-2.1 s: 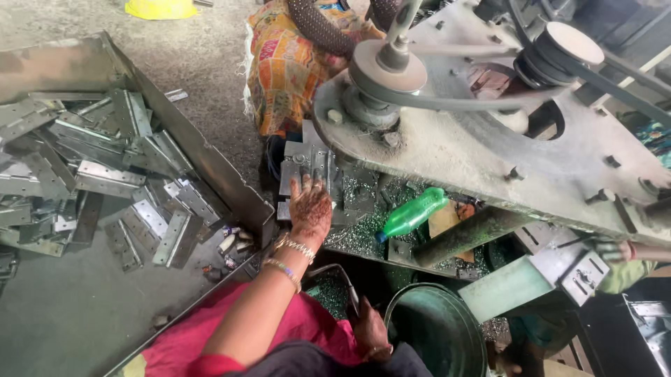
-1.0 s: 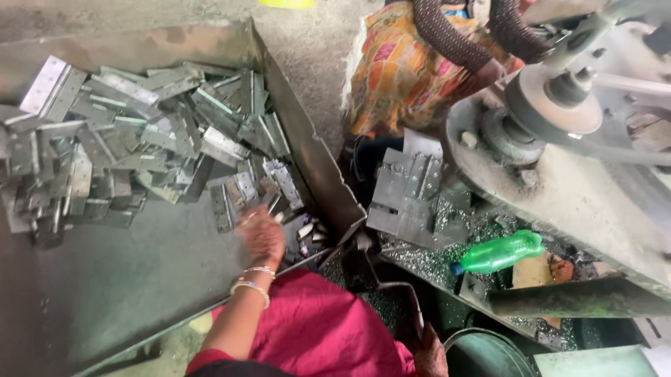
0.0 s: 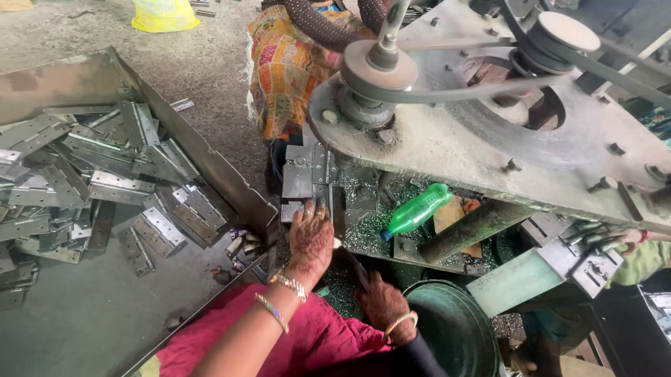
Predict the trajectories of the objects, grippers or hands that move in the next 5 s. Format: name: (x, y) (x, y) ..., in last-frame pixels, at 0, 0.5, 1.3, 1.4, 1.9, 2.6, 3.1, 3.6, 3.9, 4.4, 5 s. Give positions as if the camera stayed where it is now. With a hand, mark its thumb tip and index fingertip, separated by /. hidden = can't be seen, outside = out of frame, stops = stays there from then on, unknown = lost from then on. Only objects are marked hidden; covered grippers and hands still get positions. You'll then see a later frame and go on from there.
bent metal lever handle: (353, 263) (355, 267) (355, 268) (355, 265) (349, 270) (355, 261) (348, 250) (353, 254) (349, 254) (348, 270) (352, 269)
steel hinge: (328, 206) (320, 196) (324, 189) (325, 184) (326, 169) (328, 162) (328, 194) (331, 187) (323, 198) (326, 194) (323, 183)
left hand: (327, 227)/(324, 211) (321, 217)/(319, 211) (323, 213)/(318, 207) (321, 215)/(316, 209) (327, 201)/(324, 189) (330, 184)/(324, 175) (328, 226)/(322, 209) (342, 202)/(337, 200) (332, 234)/(322, 210) (330, 229)/(323, 208) (326, 211)/(321, 204)
right hand: (363, 295)/(375, 280) (366, 303)/(373, 291) (366, 299)/(374, 289) (365, 301)/(374, 289) (363, 304)/(373, 296) (365, 296)/(374, 287) (361, 266)/(371, 244) (361, 260)/(371, 242) (352, 267)/(363, 251) (354, 304)/(365, 293) (362, 307)/(373, 292)

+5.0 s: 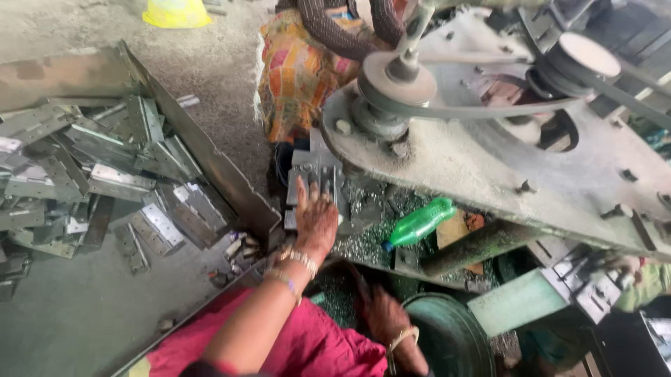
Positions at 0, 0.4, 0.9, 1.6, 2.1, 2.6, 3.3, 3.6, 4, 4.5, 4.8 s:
bent metal lever handle: (353, 272) (354, 265) (350, 271) (367, 274) (358, 277) (355, 272) (346, 265) (354, 256) (349, 266) (351, 265) (347, 272)
steel hinge: (329, 185) (327, 169) (334, 164) (334, 164) (334, 164) (334, 164) (334, 164) (334, 164) hidden hidden hidden
steel hinge: hidden hidden hidden (237, 232) (232, 240) (192, 244) (335, 210) (333, 206) (333, 195) (330, 187) (327, 185)
left hand: (331, 213)/(326, 205) (334, 206)/(327, 197) (266, 210)/(265, 196) (222, 218)/(204, 197) (221, 232)/(225, 226) (176, 255)/(174, 244) (332, 237)/(339, 218) (333, 229)/(329, 214) (338, 226)/(328, 205) (336, 215)/(326, 198) (331, 216)/(325, 206)
right hand: (362, 312)/(373, 297) (361, 309)/(371, 293) (365, 311)/(371, 296) (370, 308)/(378, 287) (370, 314)/(380, 298) (358, 312)/(373, 299) (354, 303)/(367, 293) (356, 284)/(371, 273) (356, 303)/(367, 296) (360, 298)/(370, 288) (356, 307)/(370, 293)

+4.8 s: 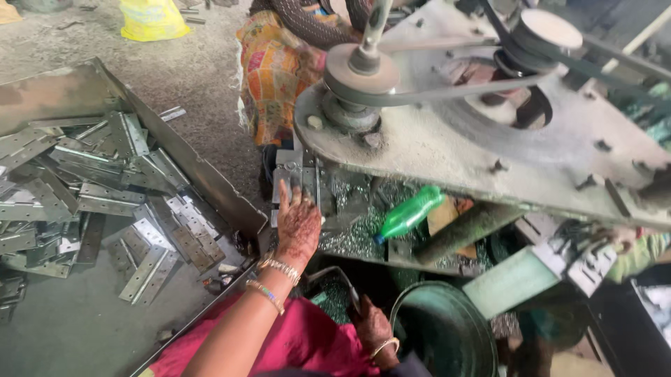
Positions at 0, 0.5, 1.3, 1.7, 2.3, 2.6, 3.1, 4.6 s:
bent metal lever handle: (341, 272) (342, 273) (340, 257) (348, 257) (346, 267) (346, 275) (344, 265) (335, 264)
steel hinge: (313, 186) (317, 180) (322, 216) (327, 190) (319, 203) (314, 201) (312, 181) (316, 174)
steel hinge: (149, 275) (149, 275) (149, 275) (149, 275) (149, 275) (149, 275) (149, 275) (180, 262)
left hand: (319, 216)/(312, 207) (318, 213)/(316, 200) (320, 246)/(316, 228) (337, 201)/(335, 202) (326, 229)/(319, 207) (321, 224)/(313, 211) (313, 214)/(310, 210) (180, 264)/(175, 247)
right hand: (352, 306)/(365, 291) (351, 313)/(363, 298) (355, 274)/(367, 257) (361, 273)/(373, 258) (355, 302)/(372, 286) (355, 308)/(368, 294) (354, 306)/(366, 286) (355, 284)/(366, 264)

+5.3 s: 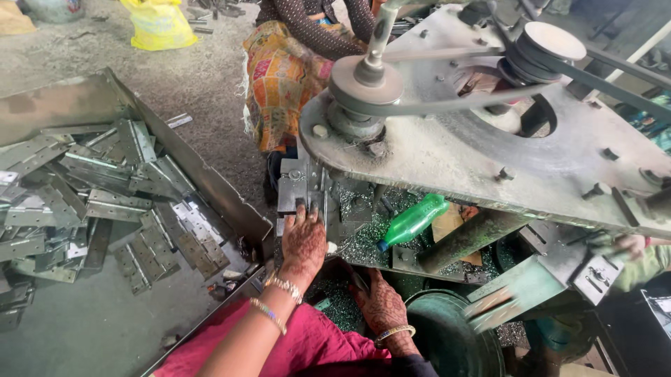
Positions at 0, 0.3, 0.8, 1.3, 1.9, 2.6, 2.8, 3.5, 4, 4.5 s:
steel hinge: (319, 209) (317, 198) (315, 189) (312, 183) (329, 222) (320, 215) (319, 206) (320, 200) (319, 196) (318, 182)
left hand: (327, 243)/(318, 222) (320, 228)/(317, 214) (317, 214)/(315, 207) (317, 210)/(313, 198) (323, 250)/(322, 236) (325, 247)/(316, 230) (326, 242)/(318, 225) (320, 223)/(316, 216) (317, 230)/(314, 227) (318, 212)/(316, 202)
right hand: (359, 291)/(373, 274) (357, 303)/(369, 293) (357, 304)/(368, 292) (361, 311)/(373, 292) (366, 280)/(377, 255) (351, 285)/(369, 263) (354, 313)/(370, 297) (359, 305)/(371, 294) (363, 308)/(373, 287) (360, 314)/(374, 295)

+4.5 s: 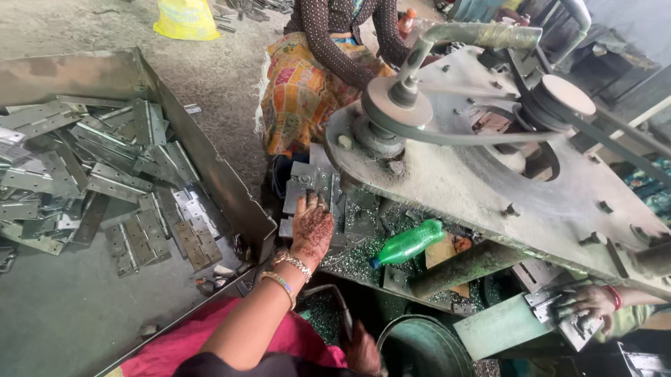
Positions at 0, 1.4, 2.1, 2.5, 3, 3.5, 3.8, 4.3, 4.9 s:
bent metal lever handle: (337, 290) (334, 258) (349, 282) (344, 290) (341, 284) (340, 287) (341, 298) (345, 278) (347, 274)
steel hinge: (147, 238) (137, 230) (333, 239) (334, 218) (329, 199) (328, 196) (330, 191) (336, 226) (329, 226)
left hand: (324, 220)/(322, 209) (145, 242)/(146, 244) (338, 257)/(327, 238) (332, 245)/(325, 234) (328, 233)/(325, 221) (324, 219)/(322, 208) (328, 207)/(323, 195) (337, 249)/(338, 239) (323, 251)/(320, 235)
right hand: (347, 327)/(362, 310) (364, 272)/(375, 256) (350, 295)/(366, 276) (346, 325)/(360, 319) (345, 327)/(360, 311) (348, 324)/(360, 304) (348, 331)/(362, 320) (362, 282)/(379, 266) (352, 280)/(371, 263)

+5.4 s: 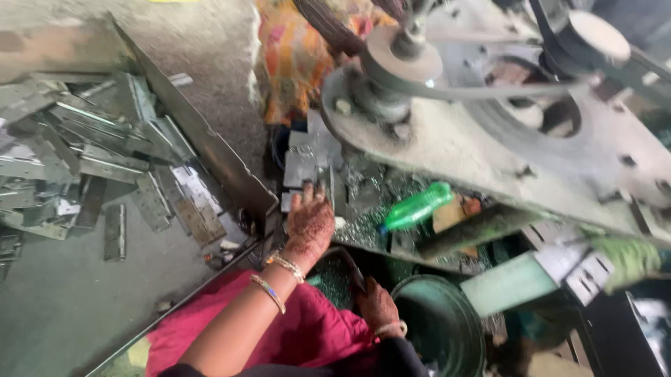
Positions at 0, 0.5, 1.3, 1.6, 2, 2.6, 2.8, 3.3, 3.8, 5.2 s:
bent metal lever handle: (345, 254) (344, 258) (342, 261) (343, 274) (352, 244) (334, 236) (343, 245) (346, 247) (348, 249) (355, 261)
steel hinge: (328, 190) (325, 189) (322, 164) (323, 165) (328, 158) (328, 158) (328, 158) (328, 158) (328, 158) hidden
steel hinge: (115, 232) (115, 232) (115, 232) (115, 232) (115, 232) (118, 236) (225, 242) (326, 236) (331, 199) (334, 198)
left hand: (330, 218)/(326, 202) (325, 212)/(321, 201) (326, 202)/(323, 192) (332, 193)/(326, 183) (197, 211)/(195, 210) (138, 251)/(121, 246) (238, 262)/(226, 244) (316, 226)/(307, 208) (325, 220)/(323, 206) (332, 224)/(329, 207)
right hand: (356, 297)/(366, 286) (356, 288)/(367, 272) (353, 301)/(363, 293) (357, 306)/(367, 287) (382, 263)/(393, 246) (355, 254)/(360, 234) (279, 285)/(286, 249) (342, 254)/(351, 227) (360, 285)/(366, 260) (368, 292)/(377, 280)

